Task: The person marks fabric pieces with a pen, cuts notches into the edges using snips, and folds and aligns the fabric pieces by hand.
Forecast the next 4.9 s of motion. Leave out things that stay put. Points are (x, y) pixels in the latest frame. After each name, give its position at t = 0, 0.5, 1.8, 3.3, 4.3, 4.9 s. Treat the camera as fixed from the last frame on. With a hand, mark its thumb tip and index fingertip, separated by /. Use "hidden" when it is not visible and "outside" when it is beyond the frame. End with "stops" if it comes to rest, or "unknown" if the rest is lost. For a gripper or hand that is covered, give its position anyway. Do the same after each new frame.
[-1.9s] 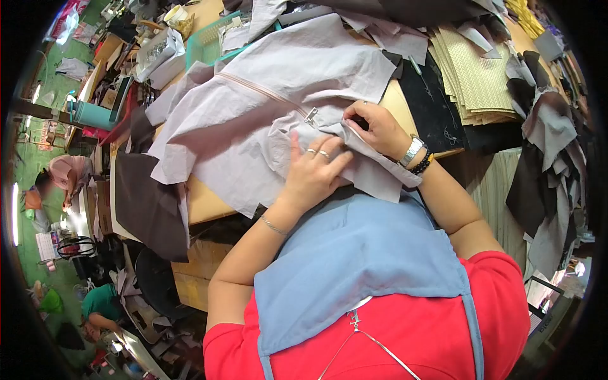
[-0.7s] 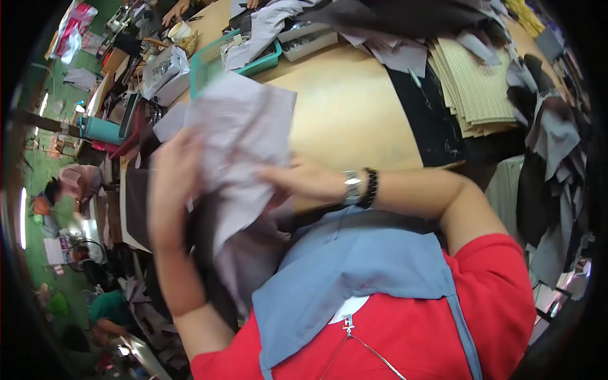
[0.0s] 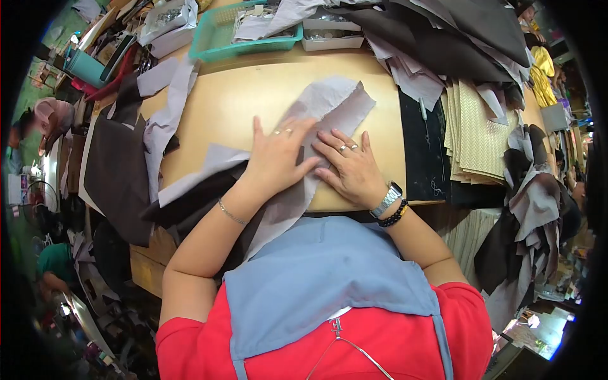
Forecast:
lilac and dark brown sewn fabric piece: (302, 157) (292, 160) (295, 148) (289, 156) stops
gray-handled pen-like tool: (424, 111) (424, 111) (355, 108) (330, 114) (335, 122) (323, 124)
left hand: (315, 155)/(313, 119) (282, 165)/(270, 164) (316, 152)/(304, 118) (303, 169)/(296, 134) (303, 177)/(297, 131) (302, 177)/(296, 131)
right hand: (319, 172)/(319, 145) (331, 181)/(331, 155) (338, 113)/(341, 107) (318, 121)/(319, 118) (319, 127)/(322, 124) (309, 132)/(310, 129)

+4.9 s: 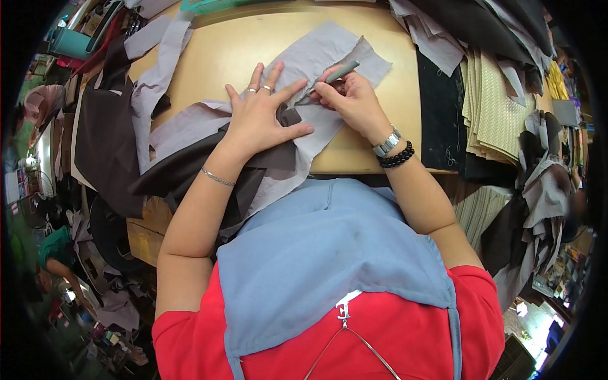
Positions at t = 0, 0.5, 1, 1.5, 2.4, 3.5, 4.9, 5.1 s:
lilac and dark brown sewn fabric piece: (296, 111) (296, 111) (289, 118) (285, 122) stops
gray-handled pen-like tool: (334, 76) (349, 82) (343, 86) (344, 87) (336, 90) (330, 92) (331, 101) (325, 104)
left hand: (309, 134)/(303, 84) (307, 128)/(295, 96) (292, 133)/(282, 101) (290, 147)/(284, 97) (291, 142)/(284, 96) (296, 145)/(292, 97) unknown
right hand: (318, 84)/(319, 81) (330, 85)/(333, 80) (324, 93)/(327, 86) (323, 95)/(328, 87) (318, 98)/(321, 89) (311, 102)/(314, 96) (312, 107)/(317, 100) (307, 111)/(310, 105)

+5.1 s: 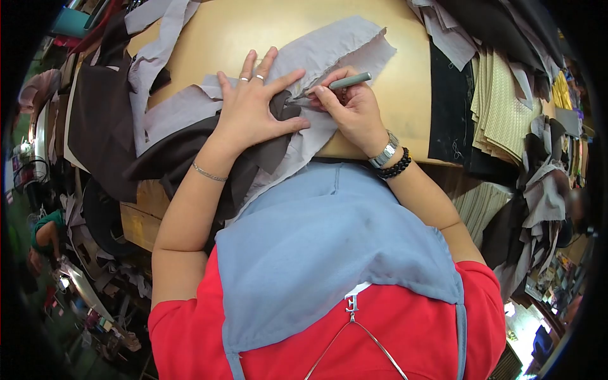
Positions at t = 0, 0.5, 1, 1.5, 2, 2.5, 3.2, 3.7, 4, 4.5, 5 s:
lilac and dark brown sewn fabric piece: (293, 103) (293, 103) (295, 90) stops
gray-handled pen-like tool: (338, 85) (333, 82) (368, 75) (348, 76) (358, 58) (390, 47) (382, 47) (384, 54) (380, 51) (382, 43) (415, 37)
right hand: (319, 91)/(322, 85) (316, 87)/(317, 85) (342, 78)/(355, 68) (327, 83)/(331, 72) (338, 63)/(347, 55) (364, 46)/(373, 42) (361, 46)/(370, 41) (358, 54)/(367, 48) (356, 50)/(365, 47) (362, 42)/(373, 38) (390, 32)/(399, 28)

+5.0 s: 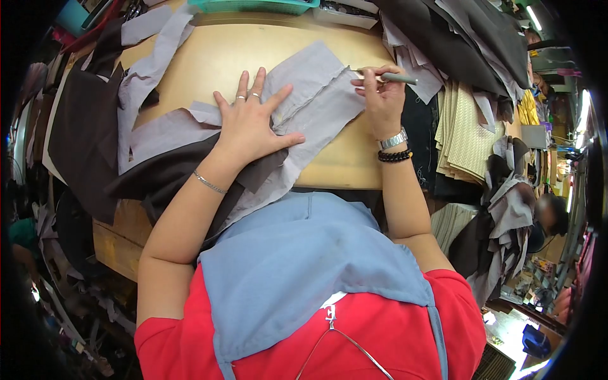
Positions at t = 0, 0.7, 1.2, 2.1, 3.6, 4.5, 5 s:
lilac and dark brown sewn fabric piece: (276, 124) (276, 124) (284, 127) (289, 127) stops
gray-handled pen-like tool: (388, 77) (371, 89) (375, 81) (358, 85) (371, 65) (363, 76) (362, 77)
right hand: (366, 72)/(374, 69) (345, 88)/(358, 81) (353, 80)/(362, 75) (337, 86)/(345, 83) (358, 63)/(364, 62) (343, 78)/(350, 73) (341, 80)/(349, 75)

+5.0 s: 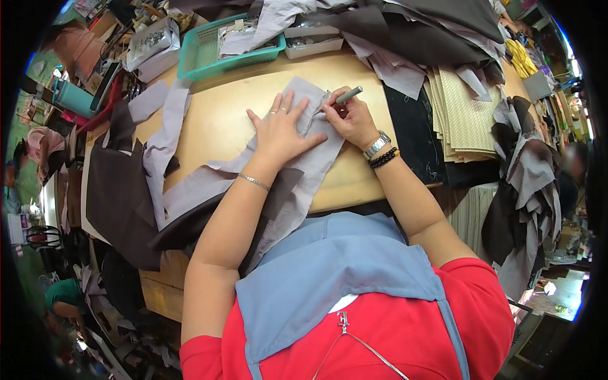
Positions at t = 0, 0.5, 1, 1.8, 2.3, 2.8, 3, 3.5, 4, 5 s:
gray-handled pen-like tool: (341, 99) (343, 95) (349, 88) (410, 100) stops
right hand: (324, 108)/(330, 101) (329, 102)/(334, 95) (336, 91)/(340, 89) (335, 113)/(331, 102) (334, 111)/(331, 104) (338, 108)/(336, 96) (338, 106)/(337, 97) (335, 109)/(333, 100) stops

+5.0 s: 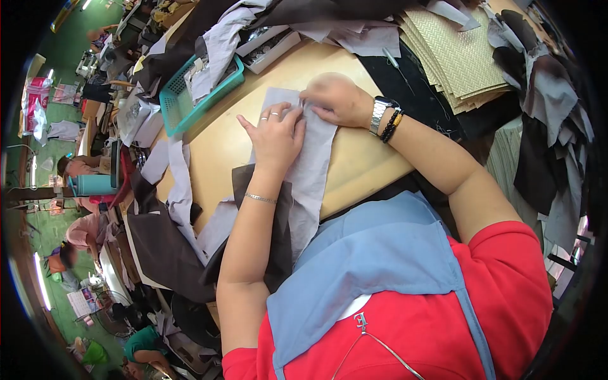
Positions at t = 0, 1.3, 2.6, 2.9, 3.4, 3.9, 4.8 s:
lilac and dark brown sewn fabric piece: (288, 175) (289, 175) (285, 175) (283, 176) (281, 180) (277, 185) (276, 182)
left hand: (301, 123)/(299, 112) (301, 154)/(292, 142) (297, 186)/(283, 174) (295, 191)/(281, 180) (292, 195)/(280, 185) (282, 205)/(276, 203) (286, 201)/(278, 185)
right hand: (316, 109)/(305, 98) (317, 115)/(298, 113) (318, 136)/(293, 137) (316, 144)/(292, 145) (311, 159)/(288, 159) (304, 175)/(282, 173) (309, 166)/(288, 155)

